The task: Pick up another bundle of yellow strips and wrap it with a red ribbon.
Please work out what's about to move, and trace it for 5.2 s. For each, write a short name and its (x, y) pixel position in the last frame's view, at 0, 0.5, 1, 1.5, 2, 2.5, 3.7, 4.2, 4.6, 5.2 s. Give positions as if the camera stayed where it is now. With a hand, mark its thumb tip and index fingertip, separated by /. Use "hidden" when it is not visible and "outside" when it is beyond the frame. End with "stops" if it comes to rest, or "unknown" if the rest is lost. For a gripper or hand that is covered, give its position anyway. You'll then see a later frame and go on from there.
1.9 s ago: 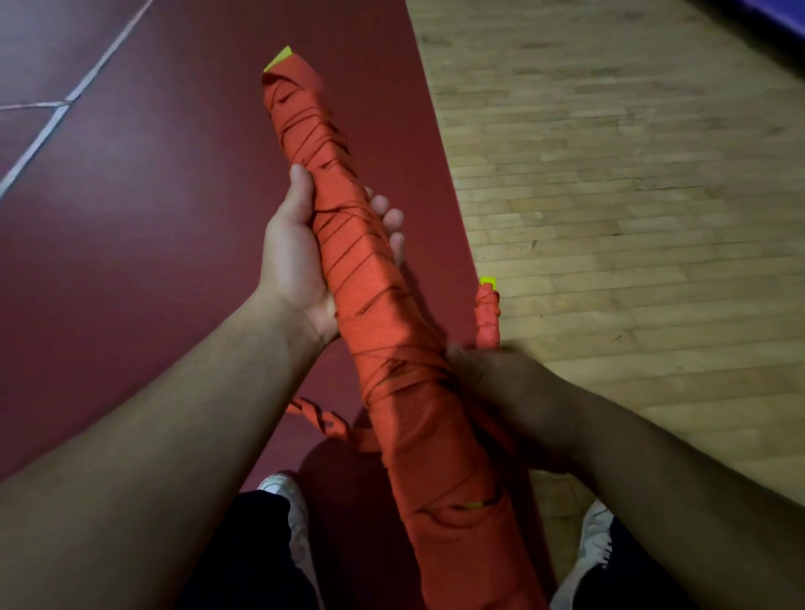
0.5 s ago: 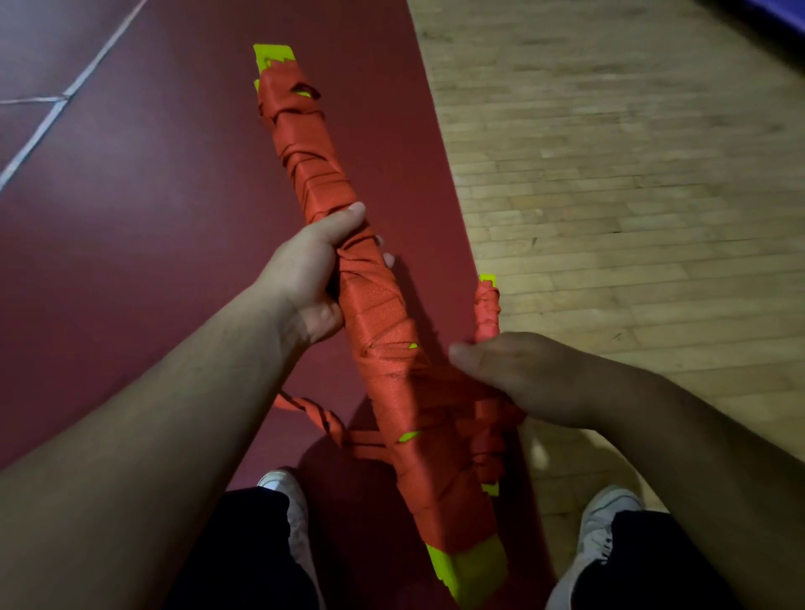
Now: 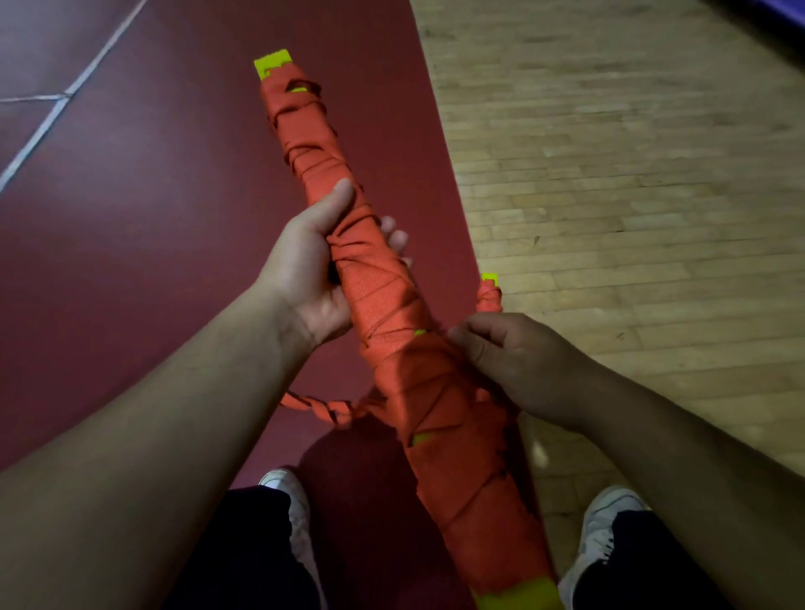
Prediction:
bundle of yellow strips wrapped in red: (384, 306) (389, 302) (379, 276) (383, 305) (373, 321) (379, 310) (363, 295) (372, 305) (365, 302) (356, 279)
red ribbon: (453, 358) (443, 385) (451, 349) (468, 383) (436, 376) (442, 377) (438, 359) (428, 389) (428, 376) (460, 376)
left hand: (355, 181)/(386, 213) (371, 179)/(393, 227) (357, 186)/(388, 214) (370, 198)/(380, 233) (378, 225)/(373, 251) (388, 209)/(387, 240) (355, 209)/(376, 245) (359, 209)/(384, 255) (383, 250)/(380, 262) (349, 217)/(358, 227)
right hand: (443, 325)/(450, 364) (412, 360)/(433, 391) (424, 367)/(423, 366) (448, 364)/(417, 386) (426, 395)/(415, 379) (397, 385)/(452, 401) (428, 368)/(421, 351) (407, 410)/(429, 417) (428, 401)/(405, 362) (444, 335)/(416, 388)

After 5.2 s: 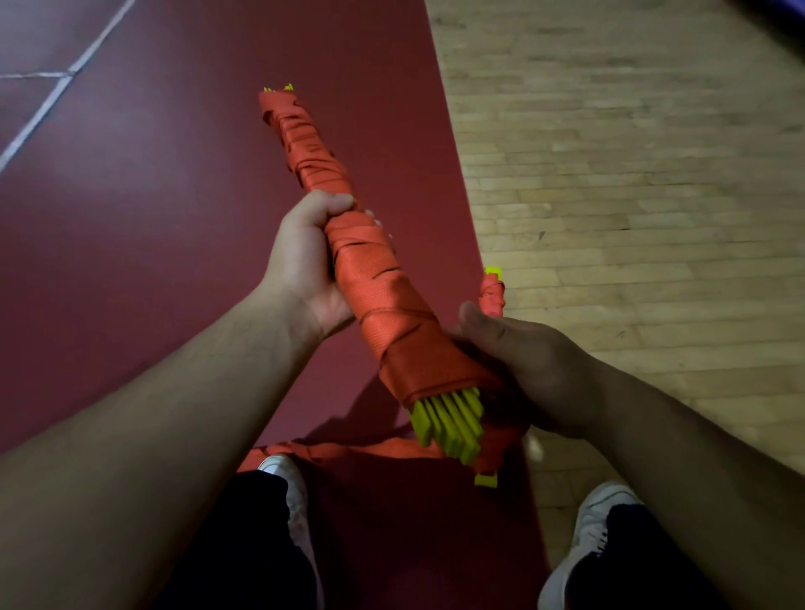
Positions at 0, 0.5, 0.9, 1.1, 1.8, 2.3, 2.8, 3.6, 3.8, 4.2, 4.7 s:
bundle of yellow strips wrapped in red: (365, 264) (372, 289) (377, 277) (381, 263) (383, 298) (399, 292) (387, 327) (387, 328) (379, 330) (384, 326) (400, 326)
red ribbon: (468, 365) (445, 364) (465, 370) (473, 359) (465, 368) (453, 385) (442, 402) (433, 425) (426, 402) (442, 397) (461, 391)
left hand: (359, 202)/(368, 213) (361, 188)/(383, 236) (376, 213)/(382, 235) (362, 189)/(389, 212) (383, 218)/(389, 253) (352, 190)/(419, 229) (415, 274)/(409, 285) (423, 235)/(423, 270) (417, 261)/(402, 285) (412, 256)/(413, 285) (406, 245)/(400, 278)
right hand: (455, 322)/(421, 376) (426, 374)/(422, 368) (446, 312)/(430, 351) (459, 290)/(442, 350) (448, 328)/(419, 382) unknown

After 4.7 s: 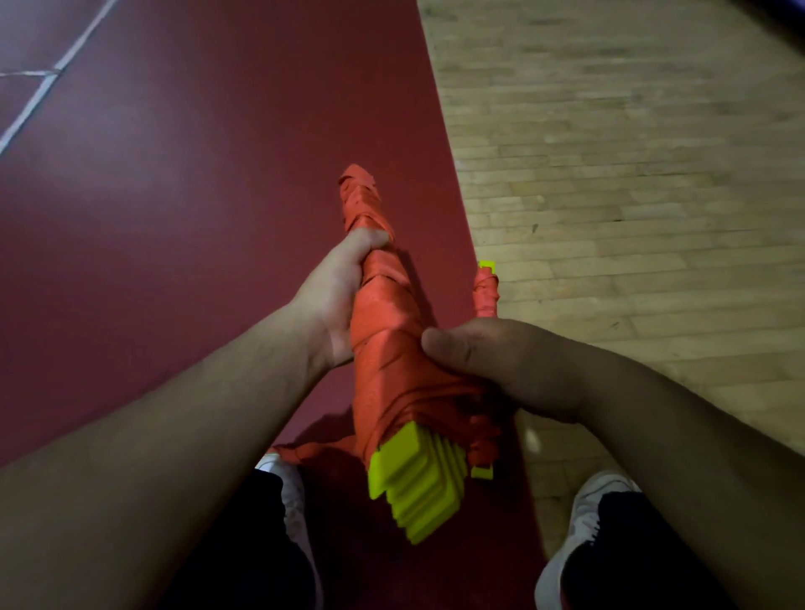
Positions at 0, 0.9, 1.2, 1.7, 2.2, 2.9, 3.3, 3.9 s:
bundle of yellow strips wrapped in red: (386, 321) (374, 304) (373, 302) (367, 303) (399, 286) (393, 284) (383, 293) (391, 299)
red ribbon: (447, 384) (440, 389) (432, 374) (433, 360) (448, 368) (438, 350) (438, 351) (430, 363)
left hand: (393, 239)/(387, 273) (380, 244)/(403, 253) (382, 236)/(391, 251) (372, 221)/(384, 242) (383, 193)/(403, 229) (395, 192)/(405, 228) (397, 248)/(408, 262) (409, 201)/(431, 261)
right hand: (411, 339)/(422, 396) (403, 336)/(434, 388) (415, 402)/(400, 391) (440, 325)/(457, 380) (404, 352)/(409, 379) (395, 372)/(402, 356) (445, 363)/(420, 340) (421, 386)/(413, 383)

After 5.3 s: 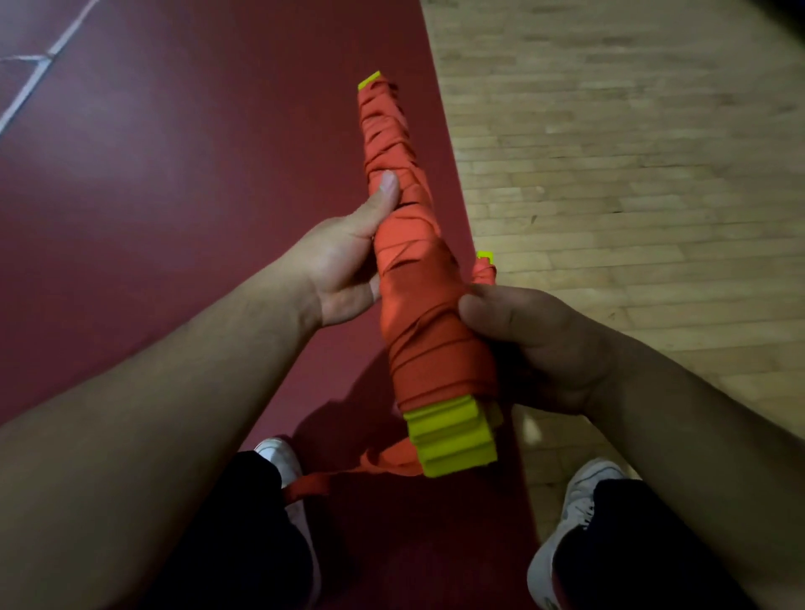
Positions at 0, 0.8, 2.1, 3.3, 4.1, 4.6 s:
bundle of yellow strips wrapped in red: (414, 258) (385, 246) (442, 248) (455, 296) (435, 299) (463, 238)
red ribbon: (465, 327) (452, 328) (508, 310) (540, 387) (532, 341) (550, 376)
left hand: (410, 175)/(424, 215) (391, 193)/(406, 203) (425, 161)/(454, 186) (470, 212)/(486, 245) (441, 212)/(457, 240) (416, 187)/(447, 211)
right hand: (451, 327)/(406, 330) (429, 362)/(456, 373) (485, 336)/(455, 311) (500, 344)/(499, 369) (504, 320)/(514, 343) (536, 308)/(521, 331)

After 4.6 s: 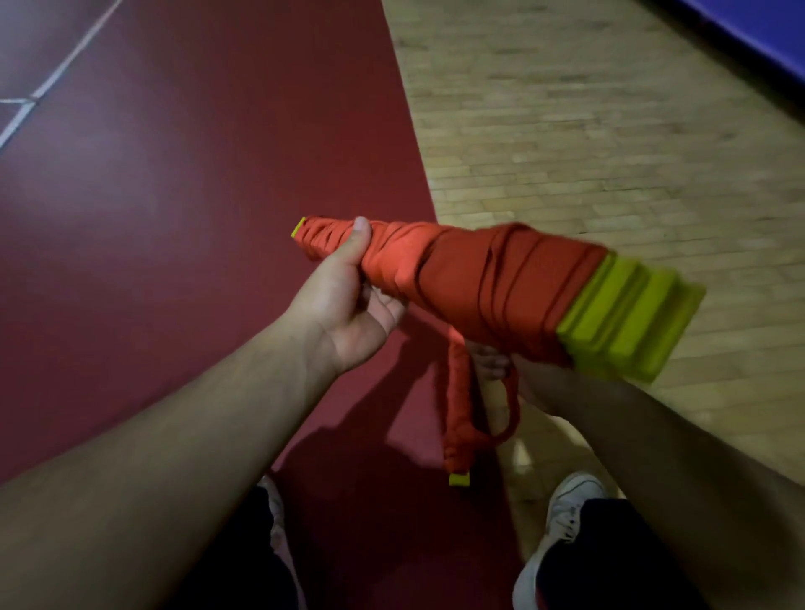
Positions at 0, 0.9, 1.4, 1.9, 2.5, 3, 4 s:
bundle of yellow strips wrapped in red: (421, 264) (481, 275) (430, 290) (444, 301) (396, 303) (402, 276) (385, 303)
red ribbon: (509, 390) (523, 355) (511, 319) (520, 320) (509, 275) (500, 278) (467, 305)
left hand: (373, 219)/(406, 240) (425, 337)/(390, 337) (434, 353)/(436, 327) (433, 359)/(449, 324) (430, 323)/(420, 305) (421, 317)/(409, 264) (416, 316)/(404, 290)
right hand: (495, 326)/(480, 348) (509, 246)/(506, 278) (461, 254)/(486, 293) (453, 262)/(488, 281) (494, 294)/(474, 285) (494, 262)/(487, 285) (467, 338)/(428, 310)

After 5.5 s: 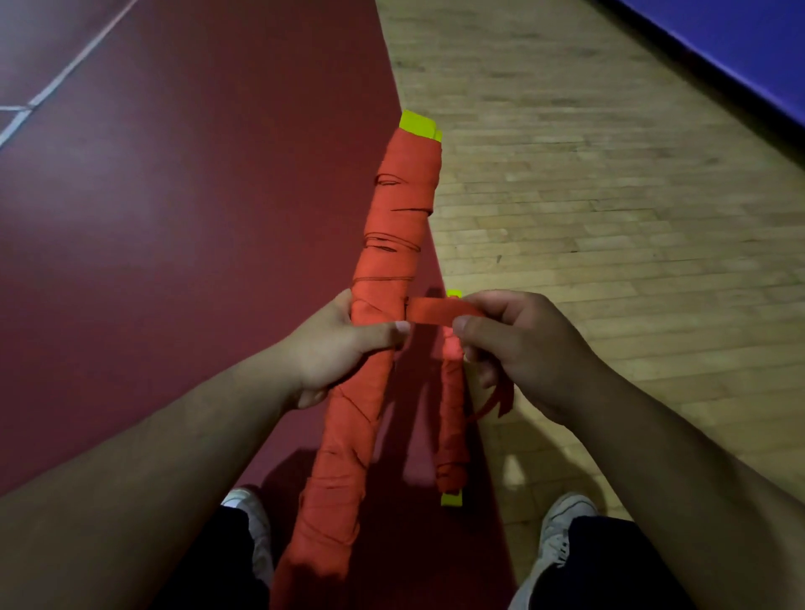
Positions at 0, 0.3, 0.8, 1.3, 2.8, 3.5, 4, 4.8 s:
bundle of yellow strips wrapped in red: (371, 340) (375, 343) (363, 340) (361, 337) (363, 320) (358, 300) (350, 295) (374, 306)
red ribbon: (453, 312) (454, 317) (436, 319) (429, 329) (421, 367) (400, 341) (396, 349) (379, 380)
left hand: (412, 328)/(403, 308) (398, 307)/(411, 316) (377, 300)/(395, 315) (385, 309)/(389, 310) (397, 284)/(385, 273) (385, 269)/(372, 263) (377, 265)/(367, 264) (382, 243)/(373, 253)
right hand: (455, 320)/(442, 324) (460, 327)/(438, 313) (464, 312)/(458, 318) (449, 337)/(456, 323) (397, 369)/(394, 359) (374, 381)/(408, 370) (375, 385)/(400, 341) (376, 376)/(395, 401)

